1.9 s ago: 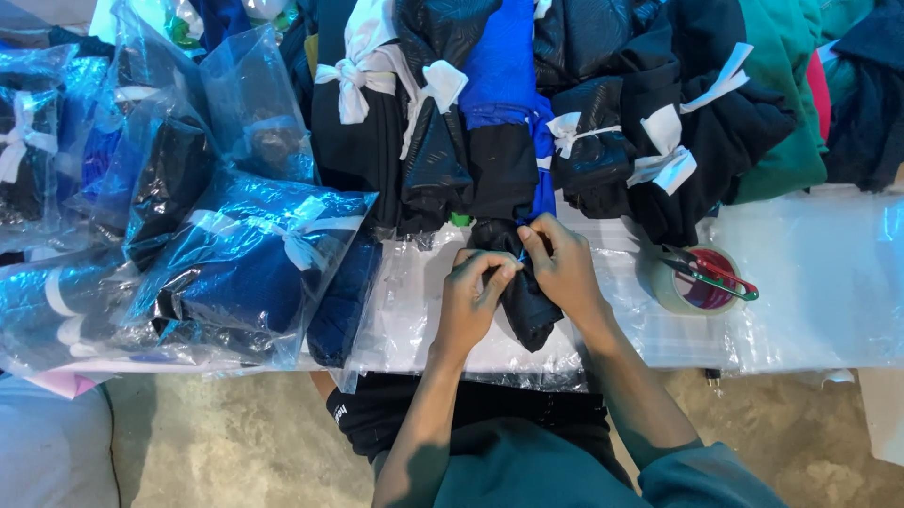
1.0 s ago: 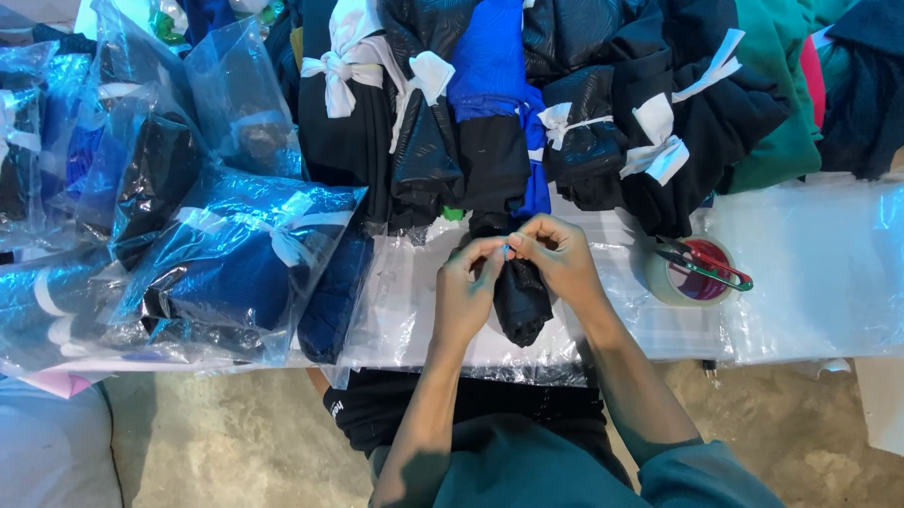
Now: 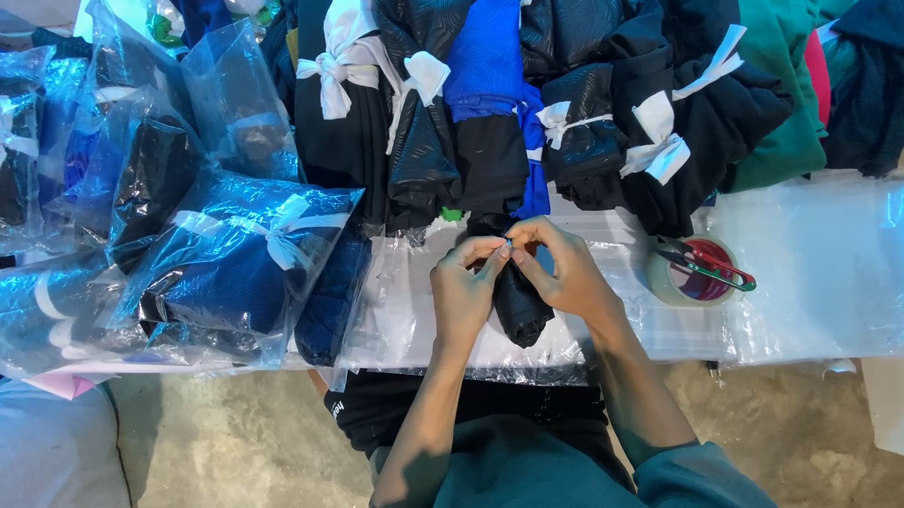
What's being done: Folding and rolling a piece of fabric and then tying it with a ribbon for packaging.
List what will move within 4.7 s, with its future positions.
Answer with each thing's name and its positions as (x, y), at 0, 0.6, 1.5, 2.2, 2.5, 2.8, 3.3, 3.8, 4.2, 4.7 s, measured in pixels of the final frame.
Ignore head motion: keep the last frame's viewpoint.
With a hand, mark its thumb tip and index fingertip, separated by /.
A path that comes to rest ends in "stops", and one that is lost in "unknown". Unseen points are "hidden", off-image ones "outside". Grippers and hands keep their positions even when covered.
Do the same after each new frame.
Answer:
left hand: (508, 248)/(507, 244) (513, 262)/(518, 243) (509, 251)/(511, 248) (517, 256)/(515, 253) (514, 255)/(512, 254) (504, 249)/(501, 253) (495, 248)/(495, 251) stops
right hand: (515, 246)/(504, 240) (513, 253)/(515, 234) (512, 245)/(519, 256) (513, 236)/(518, 250) (513, 234)/(520, 249) (515, 234)/(517, 250) (503, 245)/(509, 262) (499, 249)/(500, 248) (512, 234)/(505, 244) (501, 250)/(502, 254)

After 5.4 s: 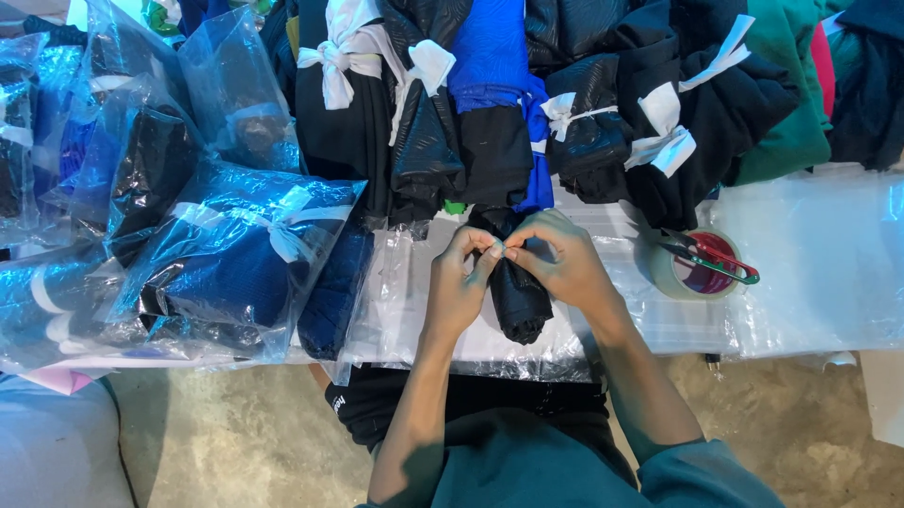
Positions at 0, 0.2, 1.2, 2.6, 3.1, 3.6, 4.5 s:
rolled black fabric: (514, 278) (514, 280) (515, 277) (501, 281) (497, 278) stops
left hand: (499, 245)/(496, 247) (499, 245)/(497, 247) (499, 245)/(497, 246) (476, 272)/(487, 233) (497, 254)/(501, 246) (502, 253)/(502, 244) (490, 246)/(494, 250)

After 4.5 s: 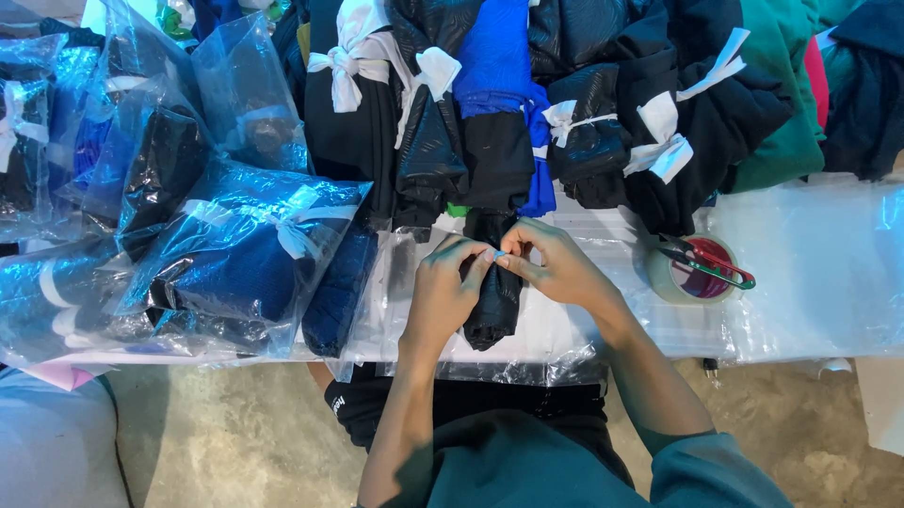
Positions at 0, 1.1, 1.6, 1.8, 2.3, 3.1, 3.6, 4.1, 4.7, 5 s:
left hand: (491, 246)/(494, 251) (496, 256)/(497, 260) (497, 259)/(497, 265) (498, 261)/(499, 268) (501, 263)/(498, 268) (498, 260)/(498, 263) (493, 260)/(500, 254) (504, 246)/(491, 265) (495, 254)/(491, 261) (490, 260)/(490, 268)

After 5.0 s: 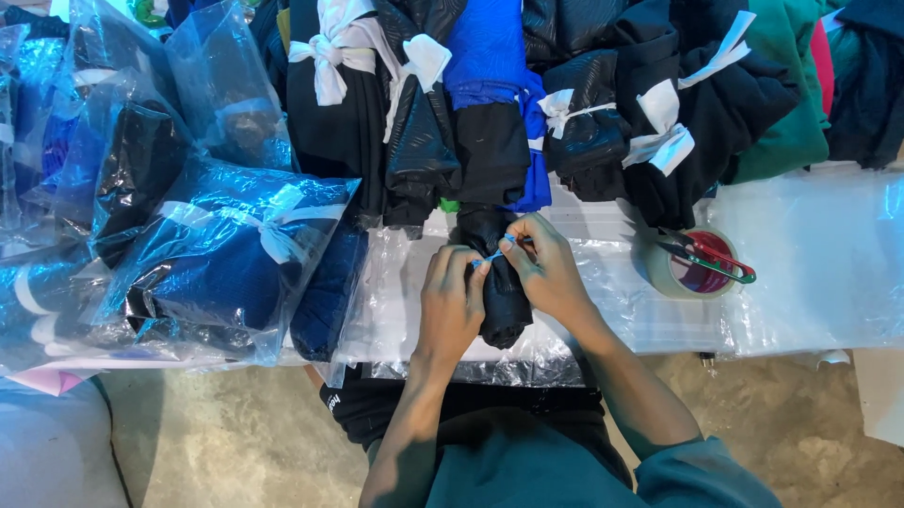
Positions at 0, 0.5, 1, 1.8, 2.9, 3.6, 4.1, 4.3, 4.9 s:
left hand: (484, 259)/(485, 267) (489, 267)/(491, 272) (500, 271)/(498, 272) (488, 237)/(487, 233) (488, 248)/(496, 237) (505, 260)/(500, 244) (494, 250)/(490, 244) (497, 251)/(496, 244) (501, 251)/(501, 246)

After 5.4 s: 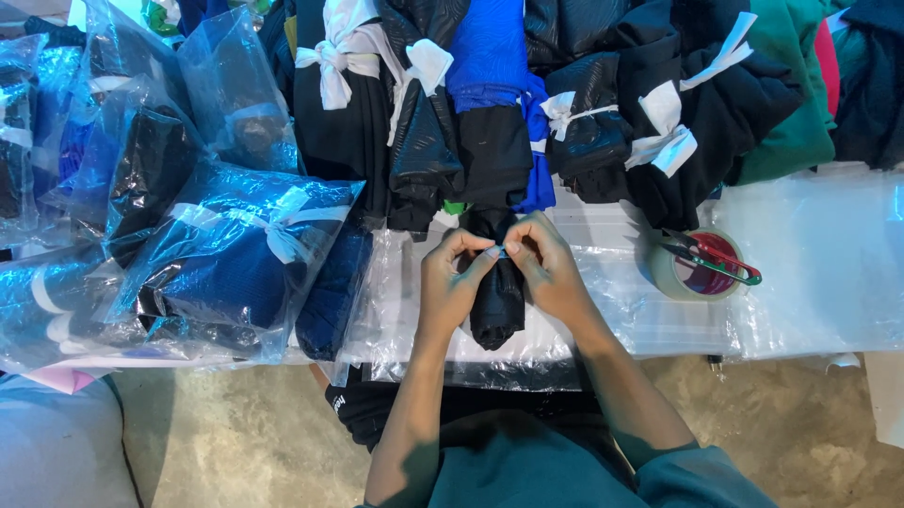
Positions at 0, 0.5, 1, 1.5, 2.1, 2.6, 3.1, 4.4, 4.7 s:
left hand: (494, 248)/(495, 243) (488, 248)/(486, 242) (498, 251)/(496, 243) (475, 248)/(478, 227) (476, 240)/(479, 248) (487, 243)/(483, 253) (493, 250)/(484, 244) (494, 255)/(490, 259) (488, 252)/(488, 258)
right hand: (510, 238)/(506, 248) (493, 248)/(490, 249) (498, 251)/(497, 242) (495, 250)/(492, 253) (495, 249)/(488, 247) (496, 252)/(491, 248) (495, 252)/(494, 250) (494, 268)/(496, 260) (496, 263)/(498, 260)

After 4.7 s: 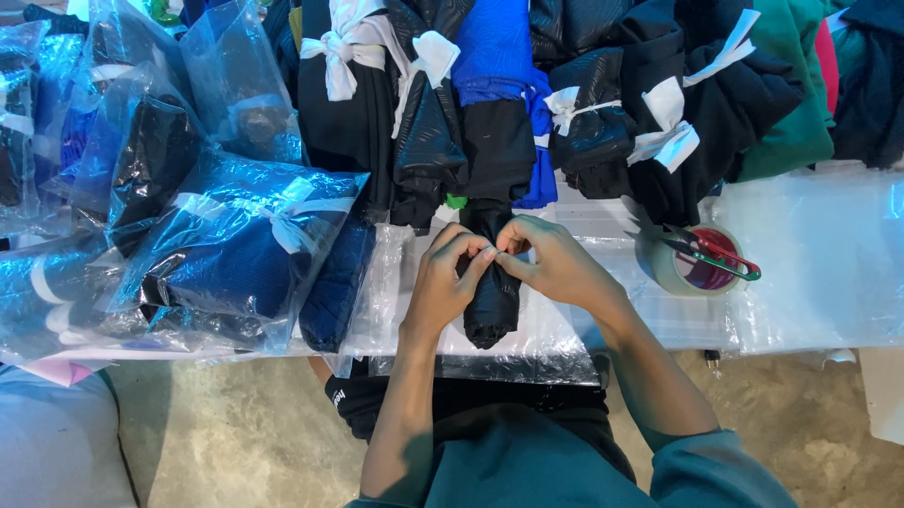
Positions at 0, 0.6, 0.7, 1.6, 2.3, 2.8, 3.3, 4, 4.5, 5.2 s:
right hand: (500, 257)/(502, 254) (502, 252)/(502, 254) (505, 251)/(503, 255) (497, 246)/(496, 253) (500, 237)/(495, 247) (503, 243)/(489, 244) stops

